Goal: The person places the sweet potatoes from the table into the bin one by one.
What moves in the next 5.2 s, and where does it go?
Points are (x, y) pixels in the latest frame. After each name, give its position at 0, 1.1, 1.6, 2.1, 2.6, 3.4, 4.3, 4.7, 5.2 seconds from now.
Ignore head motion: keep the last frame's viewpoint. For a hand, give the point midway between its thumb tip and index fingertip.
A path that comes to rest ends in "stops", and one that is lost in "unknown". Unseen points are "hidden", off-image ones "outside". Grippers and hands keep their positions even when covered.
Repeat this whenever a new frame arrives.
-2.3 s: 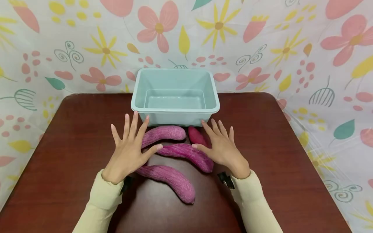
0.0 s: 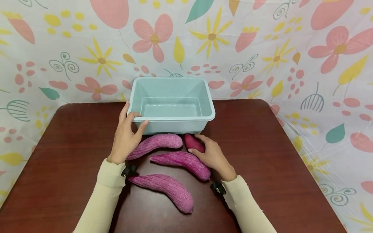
small dark red sweet potato: (194, 144) (193, 144) (192, 142) (192, 139) (187, 135) (183, 119) (176, 103) (171, 100) (169, 100)
right hand: (198, 143) (198, 142) (196, 140) (196, 137) (193, 132) (189, 116) (182, 100) (178, 97) (176, 97)

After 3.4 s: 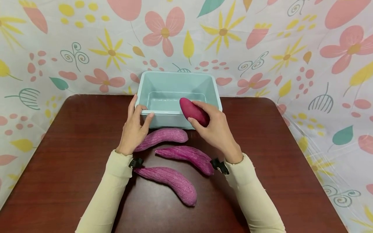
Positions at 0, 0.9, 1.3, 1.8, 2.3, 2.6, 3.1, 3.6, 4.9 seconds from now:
small dark red sweet potato: (194, 112) (187, 96) (182, 93) (179, 93) (171, 106) stops
right hand: (197, 110) (190, 95) (186, 92) (184, 92) (186, 93) (186, 93) (188, 97) (187, 106) (194, 132)

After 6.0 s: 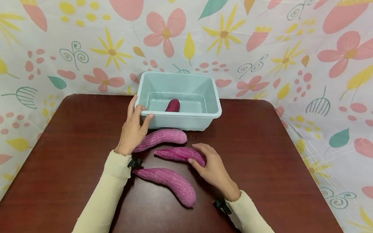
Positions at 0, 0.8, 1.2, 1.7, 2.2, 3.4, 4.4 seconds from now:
long magenta sweet potato: (185, 155) (185, 155) (184, 157) (184, 153) (181, 148) (180, 132) (176, 111)
right hand: (197, 153) (196, 155) (195, 157) (195, 153) (193, 147) (193, 132) (188, 111)

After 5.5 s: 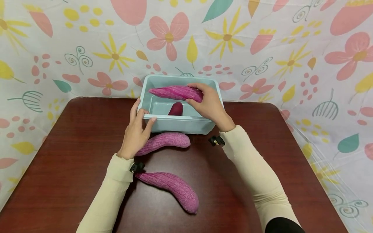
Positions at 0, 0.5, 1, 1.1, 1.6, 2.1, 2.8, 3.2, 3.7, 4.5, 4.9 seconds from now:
long magenta sweet potato: (181, 93) (190, 92) (184, 108) stops
right hand: (193, 94) (202, 92) (206, 89) (206, 89) (204, 93) (204, 104) (199, 124) (192, 139) (184, 156) (173, 174) (172, 177)

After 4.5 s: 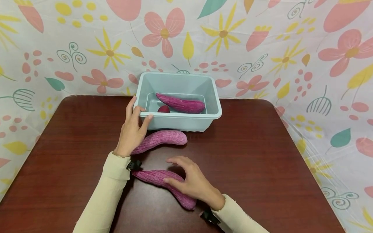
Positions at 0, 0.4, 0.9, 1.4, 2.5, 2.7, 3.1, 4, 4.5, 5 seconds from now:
long light purple sweet potato: (168, 180) (168, 180) (169, 179) (176, 171) (183, 147) (184, 145) (181, 136) (174, 113) (176, 94) (174, 87)
right hand: (171, 171) (169, 175) (168, 178) (178, 169) (187, 146) (188, 143) (186, 134) (179, 110) (180, 91) (176, 83)

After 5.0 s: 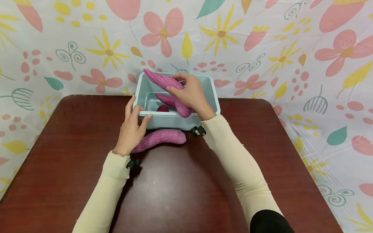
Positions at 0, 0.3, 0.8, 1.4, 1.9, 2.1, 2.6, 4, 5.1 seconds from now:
long light purple sweet potato: (173, 87) (171, 84) (172, 82) (169, 103) stops
right hand: (175, 83) (174, 80) (174, 77) (174, 80) (176, 83) (176, 86) (177, 94) (181, 126) (179, 134)

